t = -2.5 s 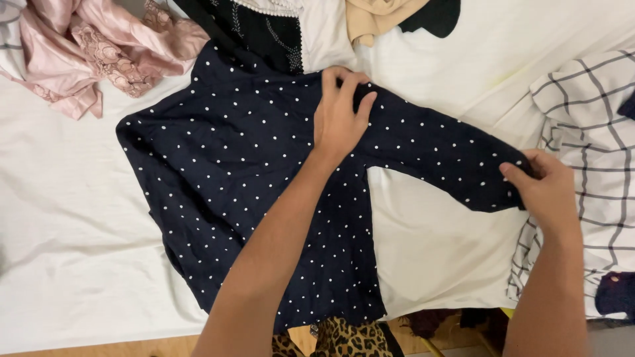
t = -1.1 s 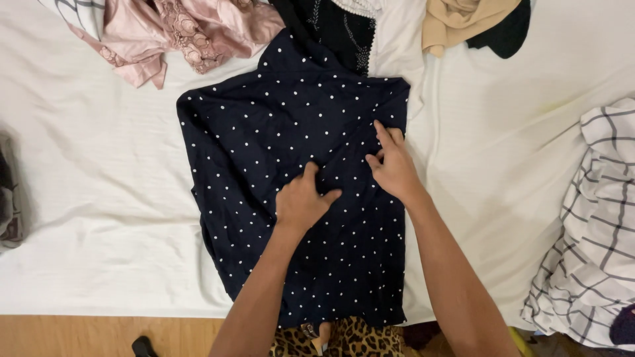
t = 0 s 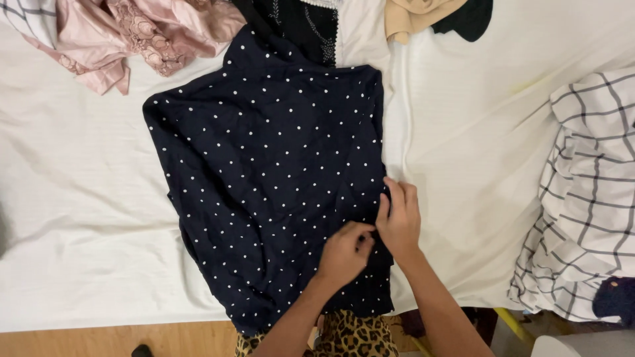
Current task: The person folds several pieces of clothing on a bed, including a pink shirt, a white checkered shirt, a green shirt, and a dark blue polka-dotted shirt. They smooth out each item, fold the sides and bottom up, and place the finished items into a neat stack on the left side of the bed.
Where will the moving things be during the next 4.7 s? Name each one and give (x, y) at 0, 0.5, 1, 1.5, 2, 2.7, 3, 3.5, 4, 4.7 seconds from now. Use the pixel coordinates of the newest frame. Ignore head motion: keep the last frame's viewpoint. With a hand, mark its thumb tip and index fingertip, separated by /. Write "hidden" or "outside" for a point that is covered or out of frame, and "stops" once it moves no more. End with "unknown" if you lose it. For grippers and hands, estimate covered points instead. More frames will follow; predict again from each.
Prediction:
navy polka-dot shirt: (278, 178) (281, 176) (274, 176) (279, 171) (304, 164) (306, 167) (314, 170) (310, 173) (300, 171) (292, 171)
left hand: (375, 246)/(376, 231) (250, 204)/(244, 191) (199, 217)/(160, 206) (218, 236)/(206, 215) (301, 220)/(280, 179) (320, 268)/(301, 236) (306, 221)/(299, 200) (397, 151)/(371, 141) (364, 140)/(354, 134) (304, 132)/(282, 97)
right hand: (383, 197)/(388, 177) (290, 192)/(302, 160) (163, 153)/(140, 126) (180, 120)/(167, 111) (275, 96)/(255, 84) (279, 141)/(272, 118) (365, 160)/(370, 142) (378, 210)/(387, 196) (362, 248)/(373, 220) (304, 295)/(304, 262)

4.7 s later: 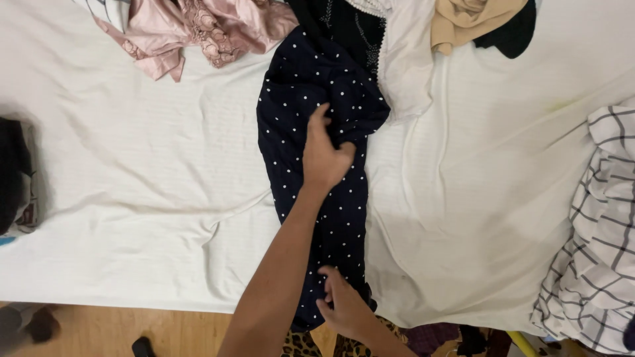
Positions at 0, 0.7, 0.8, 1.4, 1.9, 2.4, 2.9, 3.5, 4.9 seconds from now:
navy polka-dot shirt: (322, 178) (319, 180) (320, 179) (316, 181) (314, 182) (310, 145) (299, 133) (306, 137) (323, 172)
left hand: (339, 142)/(322, 107) (319, 117)/(304, 108) (313, 149)/(297, 131) (304, 295)/(286, 278) (304, 309)/(279, 282) (268, 194)/(286, 198) (291, 207)/(290, 188) (324, 173)/(325, 159) (298, 185)/(285, 171)
right hand: (322, 302)/(324, 269) (332, 308)/(342, 287) (326, 321)/(327, 305) (331, 301)/(352, 278) (339, 309)/(362, 264) (359, 180)/(355, 182) (329, 211)/(327, 190) (329, 228)/(313, 200) (310, 200)/(314, 169)

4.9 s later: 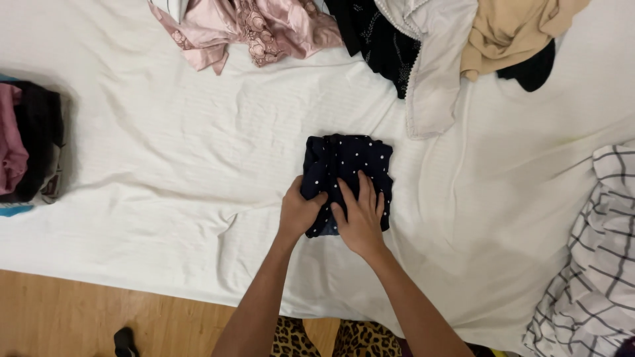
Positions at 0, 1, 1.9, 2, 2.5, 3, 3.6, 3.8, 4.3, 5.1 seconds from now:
navy polka-dot shirt: (347, 183) (362, 337) outside outside outside outside outside outside outside outside
left hand: (324, 194)/(311, 179) (236, 271)/(243, 212) (199, 324)/(256, 272) (196, 344)/(252, 283) (99, 336)/(171, 272) outside outside outside outside outside
right hand: (331, 209)/(339, 180) (438, 281)/(413, 272) (371, 354)/(364, 292) outside/(360, 296) (275, 347)/(285, 290) (22, 209)/(71, 169) outside outside outside (97, 146)/(102, 126)

